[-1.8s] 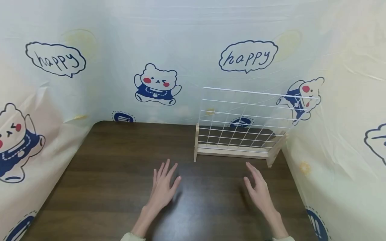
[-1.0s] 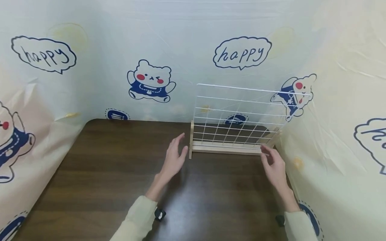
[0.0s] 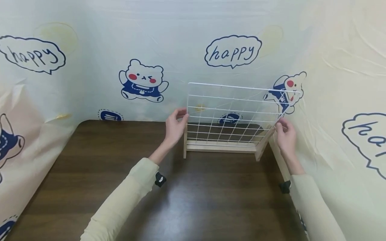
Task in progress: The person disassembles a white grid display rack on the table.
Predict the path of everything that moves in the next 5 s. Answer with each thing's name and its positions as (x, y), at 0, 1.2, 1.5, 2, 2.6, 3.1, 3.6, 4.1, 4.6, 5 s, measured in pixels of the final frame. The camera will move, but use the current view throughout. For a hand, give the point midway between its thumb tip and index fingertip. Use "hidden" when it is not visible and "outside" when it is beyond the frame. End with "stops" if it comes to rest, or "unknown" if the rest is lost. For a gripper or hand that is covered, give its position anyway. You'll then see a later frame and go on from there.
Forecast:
white wire grid panel: (230, 118) (230, 117) (230, 115) (231, 115) (231, 113) (233, 111) (233, 109) (233, 107) (234, 104) (235, 102)
left hand: (182, 112) (184, 113) (184, 111) (185, 107) (185, 107) (186, 104) (185, 102) (186, 99) (185, 96) (185, 93)
right hand: (275, 120) (270, 118) (271, 114) (274, 112) (274, 110) (276, 110) (278, 106) (280, 104) (282, 100) (284, 98)

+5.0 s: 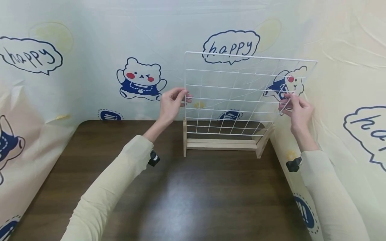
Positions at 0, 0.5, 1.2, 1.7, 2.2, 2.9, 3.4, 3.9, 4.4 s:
white wire grid panel: (233, 99) (235, 96) (236, 91) (236, 87) (237, 84) (238, 79) (239, 77) (239, 77) (234, 81)
left hand: (182, 91) (182, 88) (183, 82) (182, 77) (182, 73) (182, 68) (182, 64) (181, 65) (178, 67)
right hand: (284, 94) (287, 90) (291, 84) (292, 80) (295, 75) (300, 70) (302, 67) (302, 67) (293, 72)

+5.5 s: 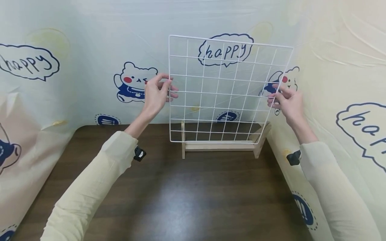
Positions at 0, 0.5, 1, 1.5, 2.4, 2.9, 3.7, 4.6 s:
white wire grid panel: (220, 94) (215, 102) (208, 108) (201, 116) (191, 130) (188, 135) (177, 140) (162, 141)
left hand: (167, 78) (162, 84) (155, 92) (147, 101) (138, 115) (135, 121) (126, 126) (109, 125)
right hand: (268, 89) (260, 97) (252, 103) (243, 106) (231, 119) (227, 123) (217, 129) (202, 133)

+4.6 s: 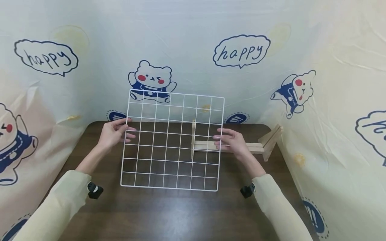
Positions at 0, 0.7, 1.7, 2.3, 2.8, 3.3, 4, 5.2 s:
white wire grid panel: (173, 139) (157, 142) (140, 146) (136, 147) (135, 149) (138, 150) (138, 157) (141, 161)
left hand: (123, 122) (106, 124) (89, 129) (87, 131) (88, 135) (90, 139) (95, 152) (97, 154)
right hand: (213, 133) (198, 137) (180, 139) (176, 140) (174, 142) (174, 146) (174, 151) (174, 155)

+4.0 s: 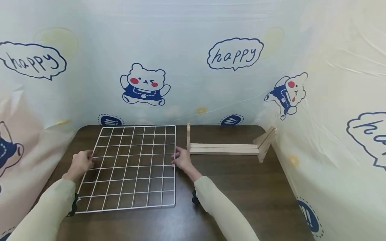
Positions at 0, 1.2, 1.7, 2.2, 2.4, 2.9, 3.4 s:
left hand: (86, 158) (88, 159) (89, 160) (88, 164) stops

